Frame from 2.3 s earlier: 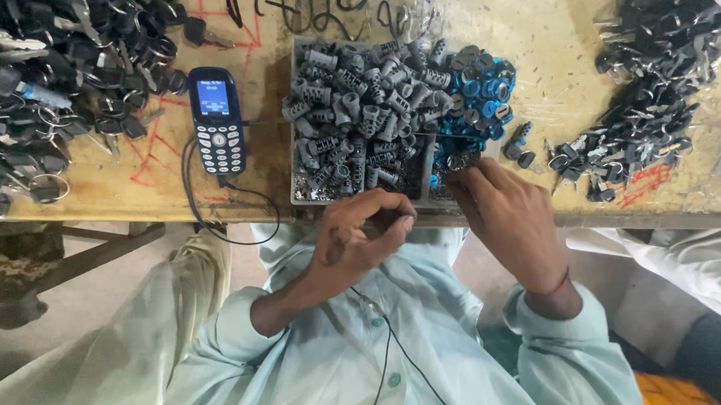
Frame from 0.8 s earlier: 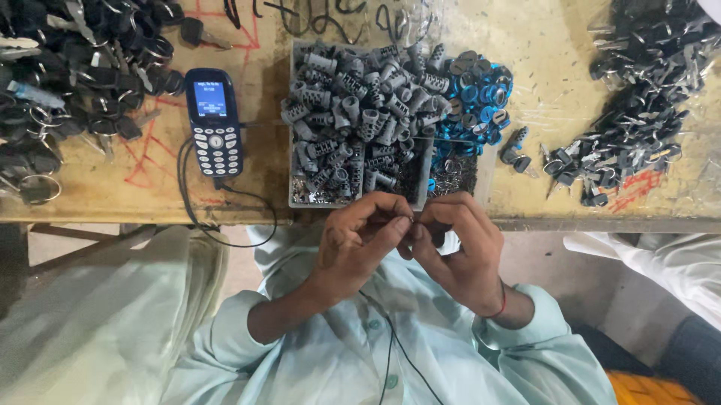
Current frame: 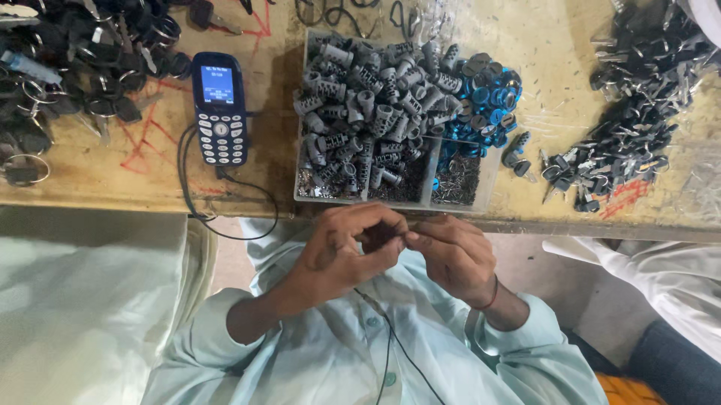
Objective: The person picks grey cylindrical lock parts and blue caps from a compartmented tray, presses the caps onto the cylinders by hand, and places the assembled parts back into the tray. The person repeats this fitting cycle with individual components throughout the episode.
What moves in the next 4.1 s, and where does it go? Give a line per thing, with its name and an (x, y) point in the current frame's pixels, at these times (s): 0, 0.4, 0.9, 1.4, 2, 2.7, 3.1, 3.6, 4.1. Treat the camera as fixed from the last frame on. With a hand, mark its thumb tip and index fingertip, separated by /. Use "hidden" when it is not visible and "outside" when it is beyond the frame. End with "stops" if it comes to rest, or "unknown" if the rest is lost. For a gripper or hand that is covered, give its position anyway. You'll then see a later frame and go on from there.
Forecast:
grey lock cylinder: hidden hidden (422, 213) (413, 230) (413, 231) (417, 237) (423, 242) stops
blue lock cap: hidden hidden hidden hidden hidden hidden (492, 136) (502, 136) (425, 244)
left hand: (399, 246)/(400, 237) (406, 265)/(405, 261) (402, 234)/(409, 231) (407, 241)/(401, 240) (410, 240)/(403, 238) (410, 248)/(410, 235) (414, 251)/(419, 238) (414, 246)/(418, 238) (415, 262)/(418, 251)
right hand: (420, 237)/(418, 239) (402, 191)/(406, 176) (421, 218)/(416, 197) (433, 225)/(417, 216) (446, 233)/(420, 222) (477, 192)/(481, 183) (489, 142)/(500, 136) (501, 144)/(510, 136) (435, 247)/(442, 223)

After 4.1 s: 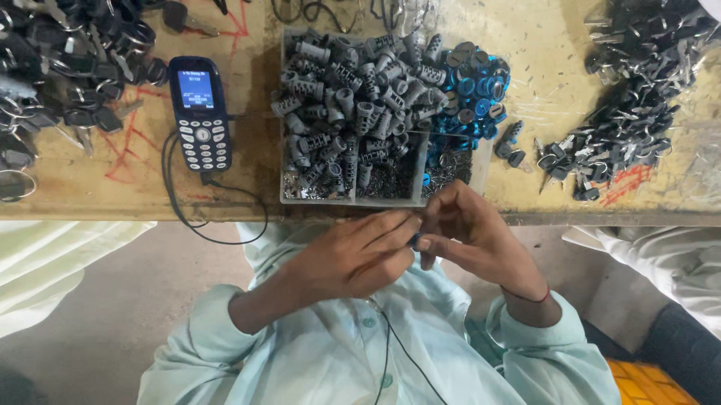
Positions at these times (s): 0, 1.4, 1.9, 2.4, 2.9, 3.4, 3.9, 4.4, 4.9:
grey lock cylinder: (410, 241) hidden hidden hidden hidden (336, 172) stops
blue-capped lock with black keys: (509, 144) (431, 217) (443, 215) (435, 203) outside stops
left hand: (406, 260)/(407, 249) (420, 241)/(428, 231) (429, 251)/(430, 238) (419, 243)/(419, 226) (326, 210)/(324, 200) (318, 205)/(320, 196) (333, 209)/(329, 189) (320, 208)/(325, 193) (392, 234)/(401, 223)
right hand: (427, 243)/(434, 219) (432, 245)/(479, 236) (462, 235)/(479, 221) (412, 248)/(446, 221) (440, 192)/(455, 158) (414, 192)/(412, 180) (407, 188)/(410, 176) (404, 190)/(401, 178) (413, 239)/(410, 226)

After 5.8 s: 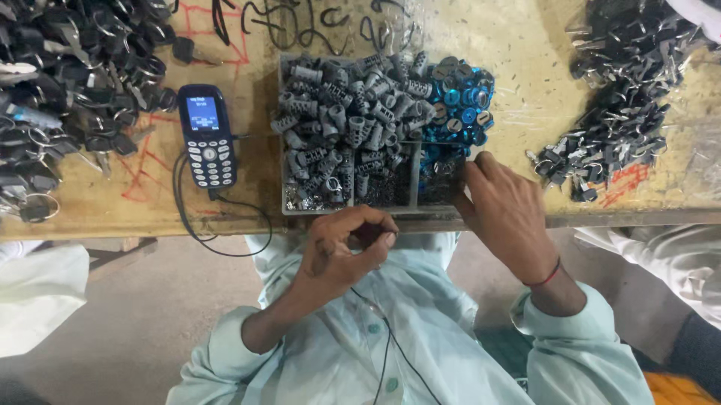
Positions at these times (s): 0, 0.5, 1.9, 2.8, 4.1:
grey lock cylinder: hidden hidden hidden (386, 203) (361, 229)
left hand: (387, 240)/(390, 229) (402, 246)/(400, 239) (377, 258)/(383, 250) (358, 238)/(364, 230) (356, 262)/(333, 228)
right hand: (453, 196)/(462, 178) (472, 187)/(474, 179) (400, 227)/(398, 205) (407, 203)/(396, 191) (383, 226)/(369, 209)

